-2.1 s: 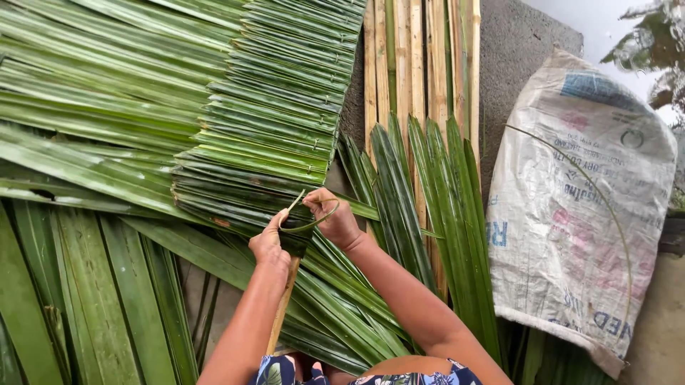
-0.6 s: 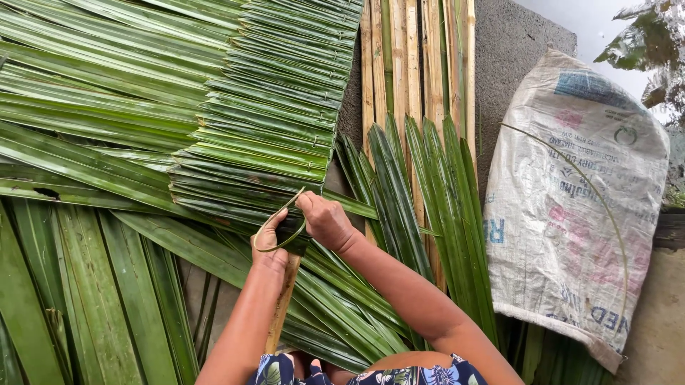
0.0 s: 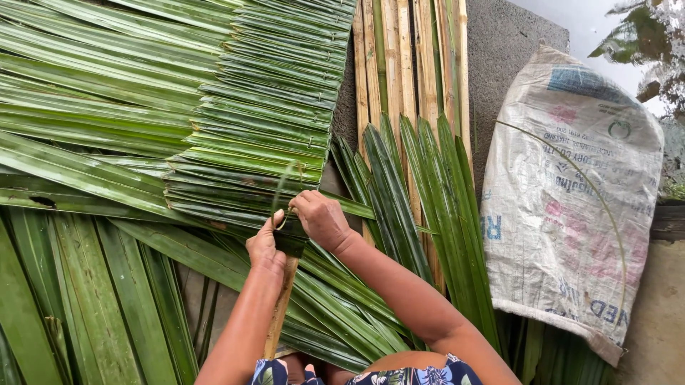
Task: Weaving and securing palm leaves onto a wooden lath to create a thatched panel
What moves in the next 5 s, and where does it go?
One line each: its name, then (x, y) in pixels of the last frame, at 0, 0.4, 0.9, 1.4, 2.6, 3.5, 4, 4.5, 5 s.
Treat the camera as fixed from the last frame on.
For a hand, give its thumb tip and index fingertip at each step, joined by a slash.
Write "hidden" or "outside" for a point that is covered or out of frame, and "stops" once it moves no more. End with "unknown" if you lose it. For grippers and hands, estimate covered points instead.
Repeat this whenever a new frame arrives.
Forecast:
thatched palm panel on wooden lath: (260, 123) (256, 122) (260, 124) (260, 120) (252, 127) (249, 129) (247, 126) stops
thin green stitching strip: (280, 189) (274, 202) (254, 195) (248, 188) (259, 199) (266, 198) (261, 191) (254, 191) (237, 192)
left hand: (288, 210)/(280, 221) (280, 213)/(274, 225) (278, 214)/(275, 224) (286, 209)/(276, 228) (276, 214)/(265, 231) (252, 231)/(257, 248) (279, 215)/(273, 232) (277, 217)/(265, 231) (271, 216)/(251, 234)
right hand: (294, 207)/(297, 208) (318, 212)/(315, 209) (287, 221)/(289, 214) (292, 219)/(292, 213) (314, 229)/(314, 229) (278, 223)/(291, 220) (277, 220)/(291, 218) (309, 222)/(307, 210) (277, 236)/(278, 233)

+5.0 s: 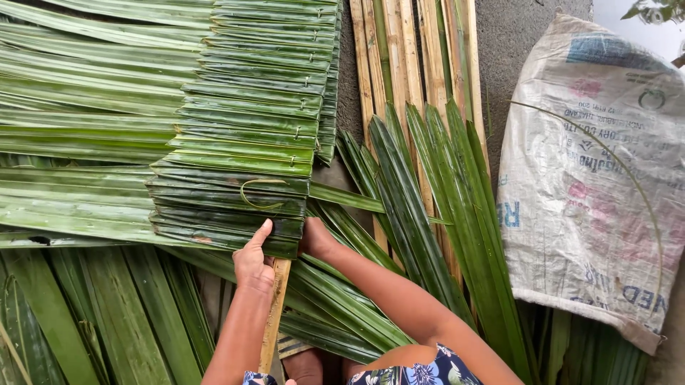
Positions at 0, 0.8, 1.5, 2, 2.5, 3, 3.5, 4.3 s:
thatched palm panel on wooden lath: (244, 126) (242, 126) (241, 129) (242, 130) (241, 129) (245, 129) (253, 125) (253, 112)
thin green stitching strip: (243, 194) (248, 192) (252, 196) (249, 199) (248, 199) (255, 203) (274, 190) (271, 238)
left hand: (274, 217)/(258, 234) (274, 216)/(264, 226) (276, 216)/(263, 219) (276, 214)/(261, 217) (276, 213)/(262, 216) (280, 214)/(267, 220) (284, 207)/(276, 216) (285, 208)/(271, 211)
right hand: (286, 234)/(287, 231) (298, 214)/(294, 217) (290, 214)/(296, 217) (289, 216)/(297, 218) (284, 217)/(293, 220) (286, 222)/(296, 224) (290, 227)/(289, 216) (279, 284)/(268, 287)

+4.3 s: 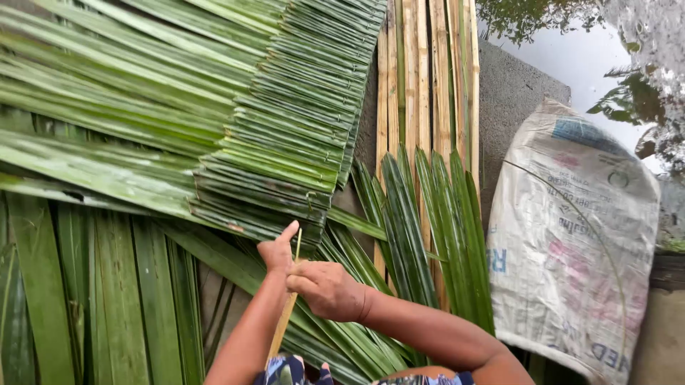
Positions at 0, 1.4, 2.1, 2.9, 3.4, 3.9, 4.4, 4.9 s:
thatched palm panel on wooden lath: (287, 128) (290, 120) (285, 120) (290, 119) (292, 115) (292, 120) (282, 104) (287, 111)
thin green stitching strip: (299, 241) (293, 205) (289, 196) (290, 198) (288, 200) (300, 191) stops
long dark green palm leaf: (409, 241) (409, 241) (409, 241) (409, 241) (409, 241) (409, 241) (409, 241) (424, 261)
left hand: (300, 220)/(284, 222) (291, 206)/(282, 217) (297, 219)/(308, 235) (300, 228)/(315, 256) (296, 222)/(318, 249) (309, 255)/(311, 266) (304, 245)/(301, 253) (288, 247)/(279, 239)
right hand: (301, 285)/(289, 287) (272, 199)/(276, 197) (304, 217)/(294, 230) (293, 225)/(304, 243) (292, 226)/(298, 244) (343, 200)/(333, 198) (351, 225)/(356, 211) (407, 270)/(430, 257)

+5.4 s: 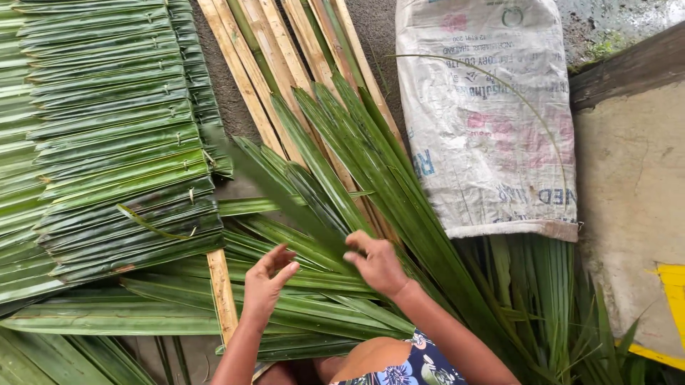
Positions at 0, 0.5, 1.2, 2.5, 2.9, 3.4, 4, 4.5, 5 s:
long dark green palm leaf: (334, 241) (325, 290) (326, 290) (302, 281) (294, 289) (216, 310) (322, 266) stops
long dark green palm leaf: (324, 203) (348, 237) (363, 257) (325, 249) (322, 252) (252, 248) (343, 239) stops
left hand: (293, 267)/(283, 249) (304, 273)/(302, 260) (307, 270)/(284, 277) (302, 254)/(293, 246) (308, 246)/(295, 236) (221, 261)/(206, 262) (206, 291)/(195, 304) (203, 277)/(190, 295) (201, 284)/(189, 299)
right hand: (345, 256)/(345, 245) (347, 255)/(350, 233) (351, 239)/(356, 228) (316, 239)/(318, 226) (311, 242)/(313, 229) (300, 270)/(301, 260) (270, 263)/(268, 253) (264, 264)/(262, 256) (265, 261)/(262, 254)

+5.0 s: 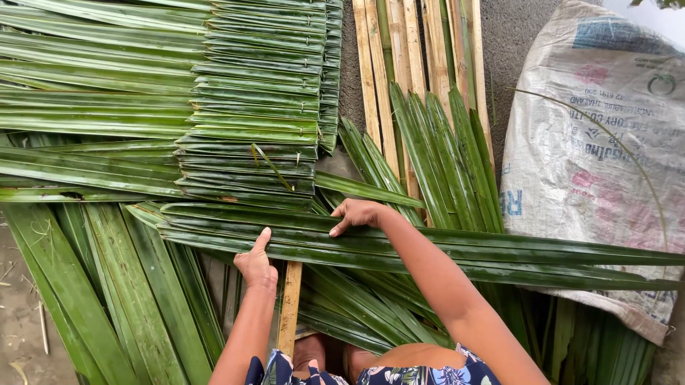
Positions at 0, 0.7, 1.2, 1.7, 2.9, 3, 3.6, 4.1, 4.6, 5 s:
long dark green palm leaf: (391, 257) (396, 251) (404, 253) (395, 255) stops
left hand: (269, 233)/(254, 242) (273, 223)/(271, 236) (291, 229)/(281, 232) (287, 234)/(277, 240) (288, 234)/(281, 237) (290, 232)/(283, 236) (293, 235)/(281, 237) (292, 232)/(282, 240) (297, 223)/(287, 234) (296, 218)/(287, 230)
right hand: (332, 234)/(329, 227) (330, 232)/(328, 225) (333, 235)/(332, 228) (333, 231)/(333, 224) (333, 231)/(333, 225) (332, 230)/(333, 225) (335, 232)/(336, 226) (331, 231)/(332, 205) (321, 244)/(339, 226) (307, 230)/(336, 226)

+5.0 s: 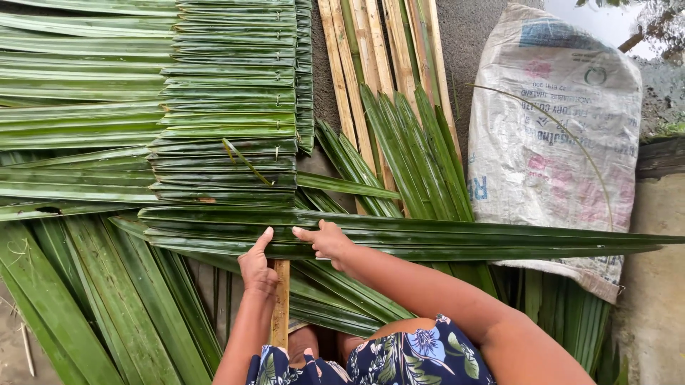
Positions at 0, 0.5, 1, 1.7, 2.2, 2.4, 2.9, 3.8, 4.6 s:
thatched palm panel on wooden lath: (223, 105) (223, 105) (225, 114) (228, 123) (232, 117) (245, 116) (251, 115) (256, 114) (259, 111)
long dark green palm leaf: (380, 245) (381, 243) (369, 205) (259, 249) (194, 255) (148, 243) (156, 228) (167, 239) (172, 238)
long dark green palm leaf: (394, 229) (395, 230) (373, 192) (257, 226) (197, 224) (151, 215) (160, 208) (171, 215) (177, 214)
left hand: (280, 220)/(271, 233) (275, 225)/(269, 230) (270, 229)/(267, 232) (248, 245)/(271, 235) (128, 260)/(112, 259) (76, 244)/(32, 264) (158, 239)/(182, 250) (287, 223)/(276, 241) (288, 222)/(275, 244)
right hand: (291, 231)/(319, 225) (275, 218)/(301, 224) (263, 223)/(269, 228) (272, 225)/(276, 222) (280, 224)/(283, 219) (286, 226)/(292, 220) (288, 215)/(292, 213) (286, 207)/(292, 210) (312, 241)/(308, 246)

